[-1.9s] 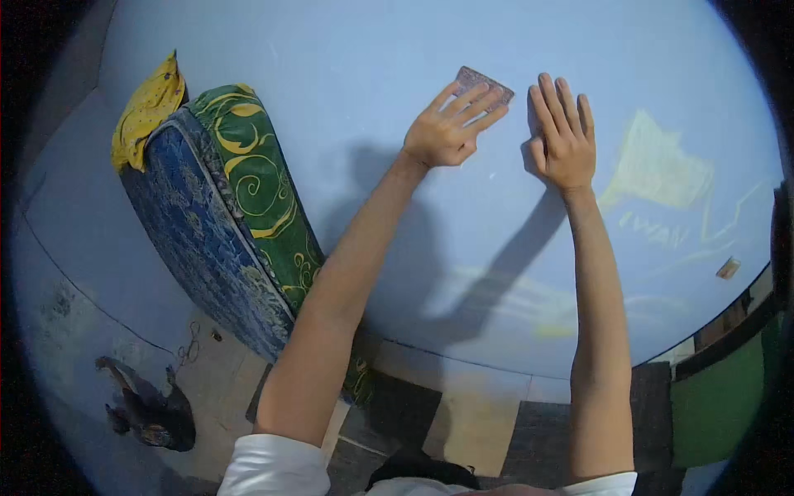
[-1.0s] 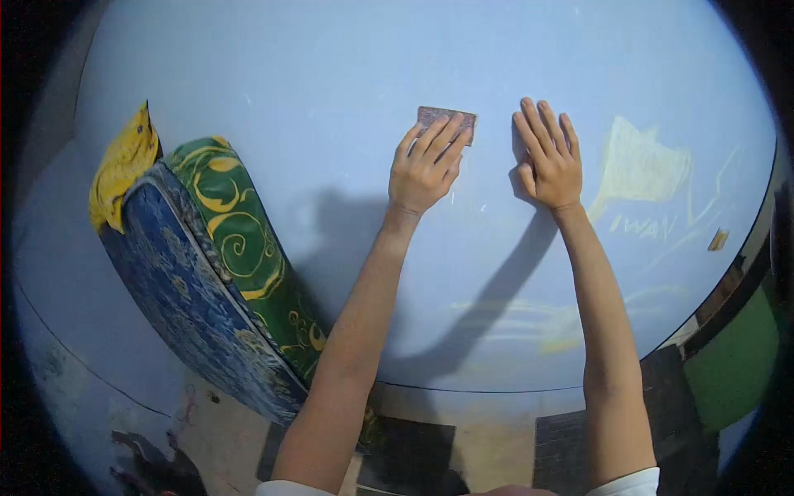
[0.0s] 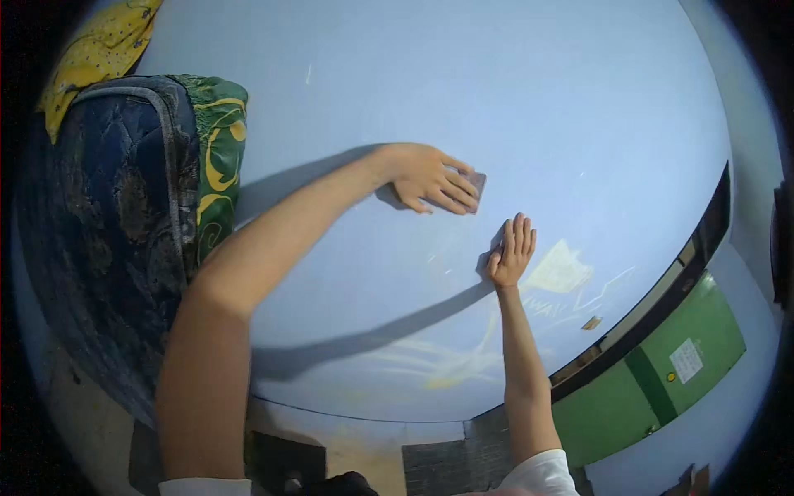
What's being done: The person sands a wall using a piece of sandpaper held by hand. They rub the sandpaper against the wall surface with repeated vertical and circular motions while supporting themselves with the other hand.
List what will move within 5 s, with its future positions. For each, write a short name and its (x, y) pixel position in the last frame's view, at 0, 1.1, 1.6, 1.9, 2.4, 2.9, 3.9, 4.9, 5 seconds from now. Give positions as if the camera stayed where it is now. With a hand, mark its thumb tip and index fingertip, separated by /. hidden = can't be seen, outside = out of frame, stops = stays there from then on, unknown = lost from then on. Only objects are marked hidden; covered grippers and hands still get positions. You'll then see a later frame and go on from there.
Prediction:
folded brown sandpaper: (465, 191) (448, 148) (447, 158) (476, 145) (426, 119) (488, 107) (561, 158) (508, 164) (542, 153)
left hand: (433, 204)/(471, 205) (434, 171)/(460, 149) (427, 169)/(439, 157) (414, 170)/(431, 149) (402, 170)/(423, 148) (397, 169)/(421, 145) (376, 199)/(388, 164) (271, 476)/(254, 459) (272, 476)/(257, 458)
right hand: (496, 247)/(508, 219) (500, 246)/(514, 219) (451, 213)/(443, 169) (479, 178)/(463, 144) (461, 159)/(439, 126) (508, 151)/(498, 112) (528, 193)/(546, 158) (507, 202)/(519, 162) (515, 196)/(532, 157)

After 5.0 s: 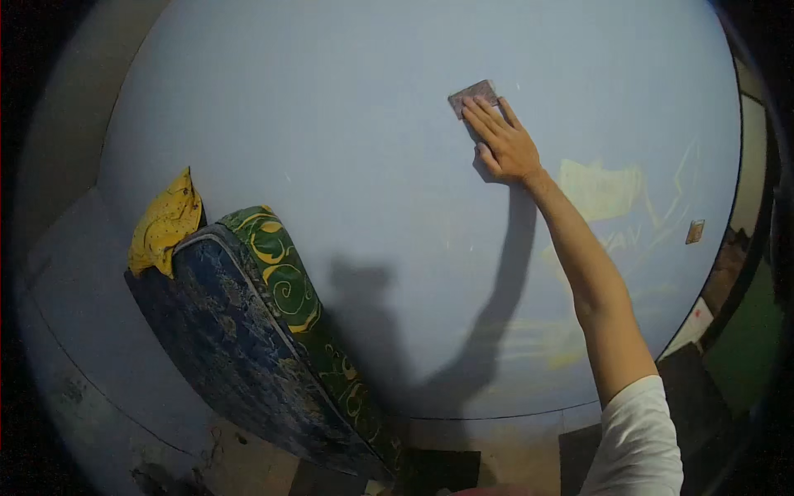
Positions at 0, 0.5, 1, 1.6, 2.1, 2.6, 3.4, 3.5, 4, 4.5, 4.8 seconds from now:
folded brown sandpaper: (474, 99) (491, 94) (500, 124) (493, 127) (489, 126) (490, 127) (494, 128) (493, 128) (508, 121) (481, 144) (517, 128)
left hand: (399, 475)/(391, 462) (391, 284)/(380, 253) (376, 208)/(361, 181) (367, 208)/(353, 181) unknown
right hand: (485, 151)/(465, 111) (487, 154)/(468, 114) (502, 174)/(490, 134) (497, 181)/(480, 140) (498, 180)/(479, 142) (499, 176)/(479, 142) (506, 171)/(491, 136) (504, 171)/(492, 134) (509, 164)/(504, 125) (491, 182)/(477, 146) (497, 180)/(492, 140)

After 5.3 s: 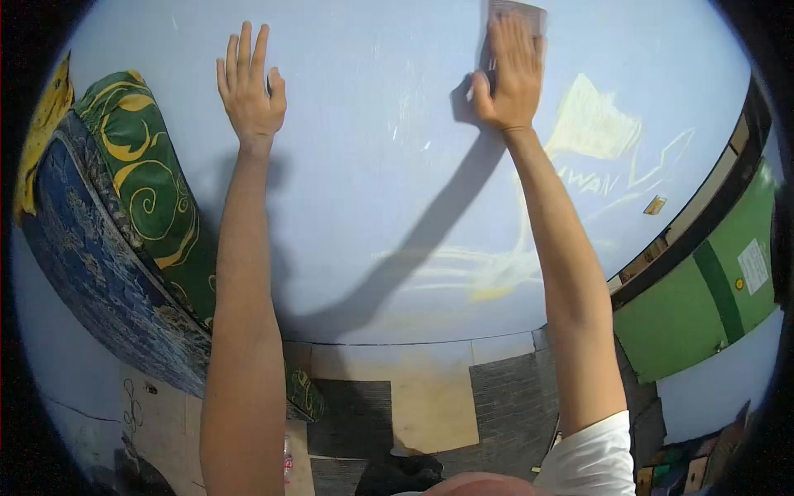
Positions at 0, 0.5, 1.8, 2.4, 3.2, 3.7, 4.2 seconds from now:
folded brown sandpaper: (516, 21) (481, 23) (473, 28) (480, 27) stops
right hand: (475, 77)/(480, 23) (479, 77)/(479, 25) (475, 80)/(464, 30) (475, 81)/(460, 33) (469, 77)/(460, 29) (475, 79)/(469, 26) (473, 78)/(467, 27)

